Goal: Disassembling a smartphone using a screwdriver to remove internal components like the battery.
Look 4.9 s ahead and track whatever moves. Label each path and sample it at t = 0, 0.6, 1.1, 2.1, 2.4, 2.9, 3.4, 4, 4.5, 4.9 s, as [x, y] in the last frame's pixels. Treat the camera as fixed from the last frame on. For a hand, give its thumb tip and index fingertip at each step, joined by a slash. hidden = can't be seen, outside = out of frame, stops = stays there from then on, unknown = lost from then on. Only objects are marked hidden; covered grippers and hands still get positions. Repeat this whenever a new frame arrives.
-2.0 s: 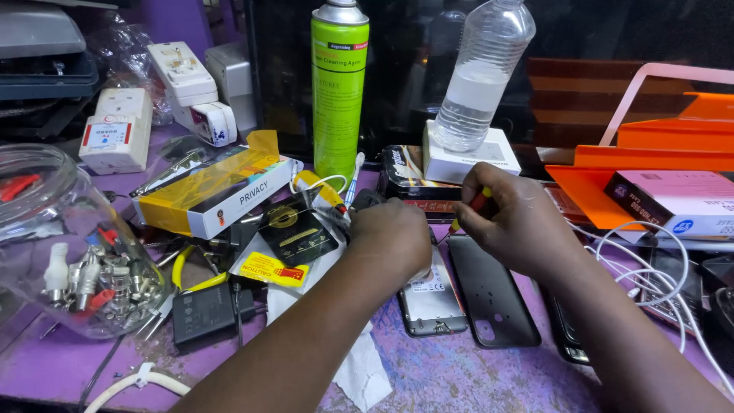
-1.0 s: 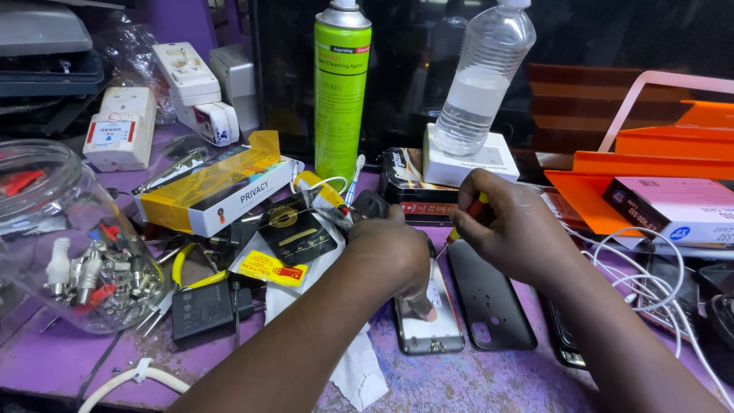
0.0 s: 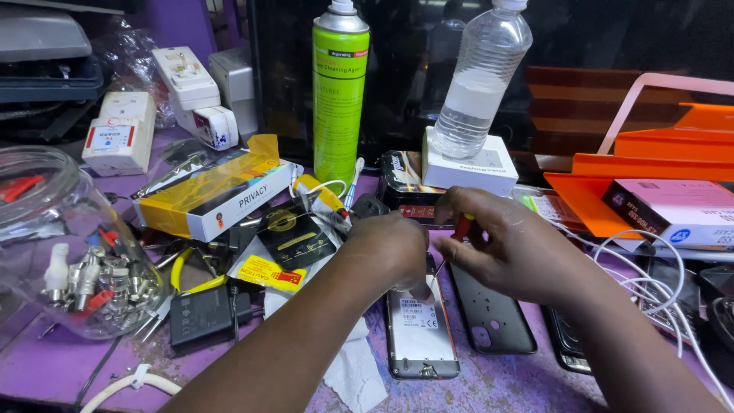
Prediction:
red and yellow screwdriver: [454, 241] [455, 244] [459, 242] [464, 238] [470, 238] [472, 234] [478, 226] [491, 220] [487, 226] [485, 227]
left hand: [438, 306]/[410, 252] [428, 275]/[433, 274] [435, 276]/[437, 274] [447, 275]/[441, 267] [440, 276]/[438, 277] [435, 278]/[435, 275] [427, 274]/[432, 275] [431, 266]/[432, 276] [428, 273]/[435, 274] [426, 276]/[434, 278]
right hand: [436, 247]/[438, 225] [440, 224]/[448, 230] [445, 230]/[447, 217] [459, 233]/[448, 218] [468, 223]/[457, 215] [467, 221]/[458, 212] [474, 216]/[467, 206] [493, 209]/[481, 199] [485, 212]/[475, 203] [484, 212]/[475, 201]

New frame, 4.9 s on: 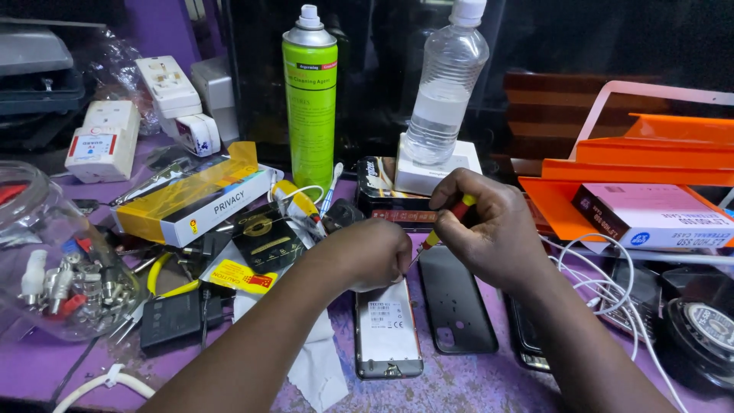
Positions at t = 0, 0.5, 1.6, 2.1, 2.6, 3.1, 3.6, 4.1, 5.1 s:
red and yellow screwdriver: [443, 229] [447, 224] [444, 230] [452, 227] [423, 239] [411, 242] [409, 243] [396, 252] [395, 259]
left hand: [393, 277]/[401, 278] [401, 273]/[404, 273] [395, 278]/[405, 275] [438, 289]/[442, 286] [385, 265]/[397, 261] [384, 277]/[392, 267] [383, 277]/[394, 268] [382, 270]/[381, 274] [386, 267]/[383, 274]
right hand: [442, 216]/[433, 205] [448, 209]/[438, 200] [441, 216]/[433, 209] [447, 212]/[440, 201] [421, 228]/[416, 220] [409, 240]/[405, 231] [406, 240]/[401, 233] [387, 236]/[386, 231] [379, 234]/[389, 235]

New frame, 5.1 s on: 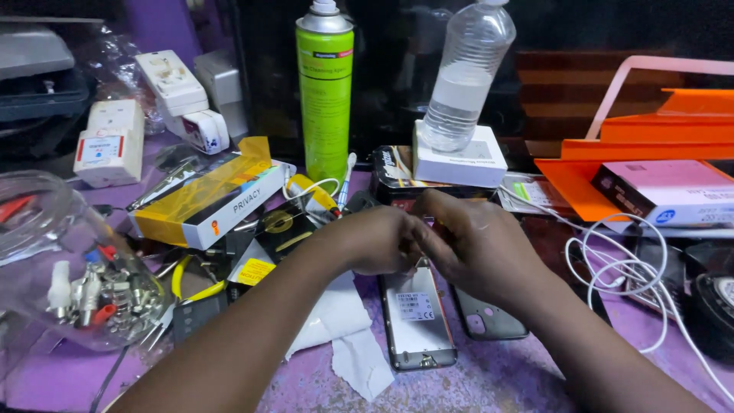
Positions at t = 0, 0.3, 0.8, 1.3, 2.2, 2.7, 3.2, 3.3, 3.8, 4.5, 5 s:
red and yellow screwdriver: [427, 250] [424, 250] [433, 244] [442, 236] [458, 219] [445, 233] [441, 236] [440, 236] [438, 234] [435, 234] [442, 236]
left hand: [412, 259]/[409, 265] [407, 265]/[400, 268] [402, 263]/[405, 269] [403, 266]/[414, 271] [397, 270]/[409, 263] [405, 259]/[411, 269] [403, 260]/[411, 269] [402, 259]/[412, 269] [404, 267]/[415, 270] [421, 268]/[414, 261] [422, 270]/[412, 262]
right hand: [409, 226]/[417, 226] [430, 233]/[419, 223] [433, 239]/[421, 225] [445, 240]/[428, 219] [460, 219]/[455, 207] [444, 232]/[435, 225] [436, 232]/[429, 226] [437, 234]/[430, 227] [425, 240]/[416, 222] [421, 238]/[418, 217] [442, 220]/[435, 222]

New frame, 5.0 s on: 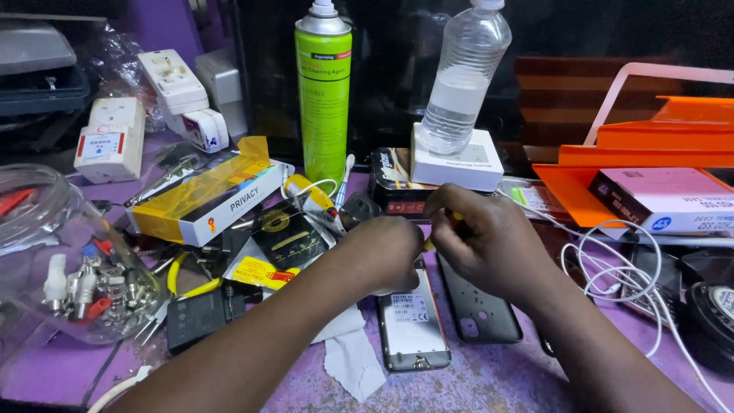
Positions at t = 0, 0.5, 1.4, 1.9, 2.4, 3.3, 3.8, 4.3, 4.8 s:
red and yellow screwdriver: [437, 236] [478, 220] [420, 243] [418, 241] [416, 243] [413, 239] [401, 240] stops
left hand: [418, 271]/[408, 262] [456, 276]/[440, 274] [370, 258]/[394, 255] [381, 267]/[399, 253] [382, 270]/[399, 251] [382, 267]/[399, 249] [380, 262]/[393, 250] [384, 267]/[394, 255] [384, 270]/[396, 260]
right hand: [437, 220]/[430, 222] [484, 191]/[472, 194] [410, 240]/[420, 229] [409, 239]/[417, 229] [409, 239]/[415, 229] [403, 241]/[410, 223] [397, 239]/[393, 223] [394, 232]/[390, 230] [394, 243]/[386, 228]

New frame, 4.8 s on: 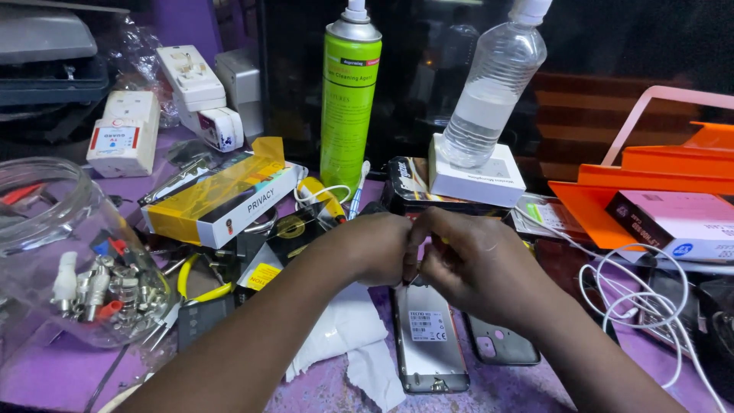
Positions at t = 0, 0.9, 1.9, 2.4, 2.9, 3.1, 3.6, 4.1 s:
red and yellow screwdriver: [427, 258] [447, 242] [444, 246] [424, 252] stops
left hand: [403, 282]/[415, 272] [418, 280]/[417, 275] [406, 262]/[419, 274] [395, 268]/[404, 269] [395, 263]/[405, 264] [426, 272]/[420, 267] [383, 266]/[398, 269] [397, 268]/[400, 274]
right hand: [420, 256]/[411, 240] [446, 244]/[439, 228] [428, 243]/[447, 235] [410, 249]/[423, 243] [413, 261]/[418, 255] [405, 262]/[412, 245] [416, 263]/[408, 243] [411, 250]/[413, 240]

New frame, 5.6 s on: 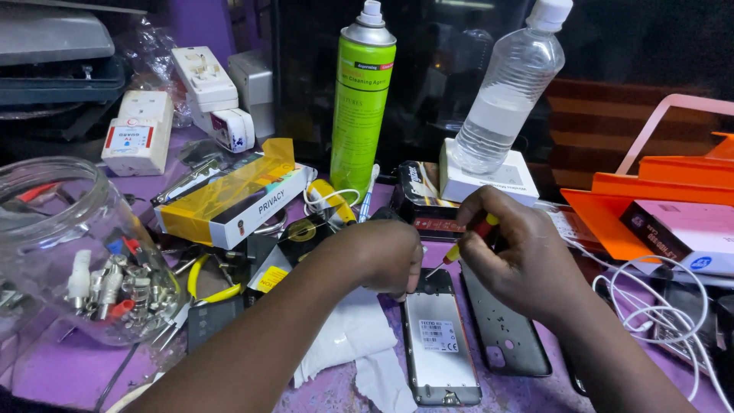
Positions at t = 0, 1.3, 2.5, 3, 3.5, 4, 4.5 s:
red and yellow screwdriver: [463, 244] [464, 278] [442, 262] [439, 266] [434, 271] [438, 270] [443, 269]
left hand: [395, 287]/[410, 299] [401, 351]/[417, 283] [413, 331]/[401, 293] [410, 331]/[403, 296] [411, 332]/[405, 298] [395, 294]/[416, 289] [399, 298]/[410, 299]
right hand: [463, 238]/[460, 232] [450, 284]/[446, 284] [430, 260]/[451, 242] [425, 264]/[440, 249] [439, 284]/[428, 262] [440, 283]/[428, 260] [434, 269]/[432, 252]

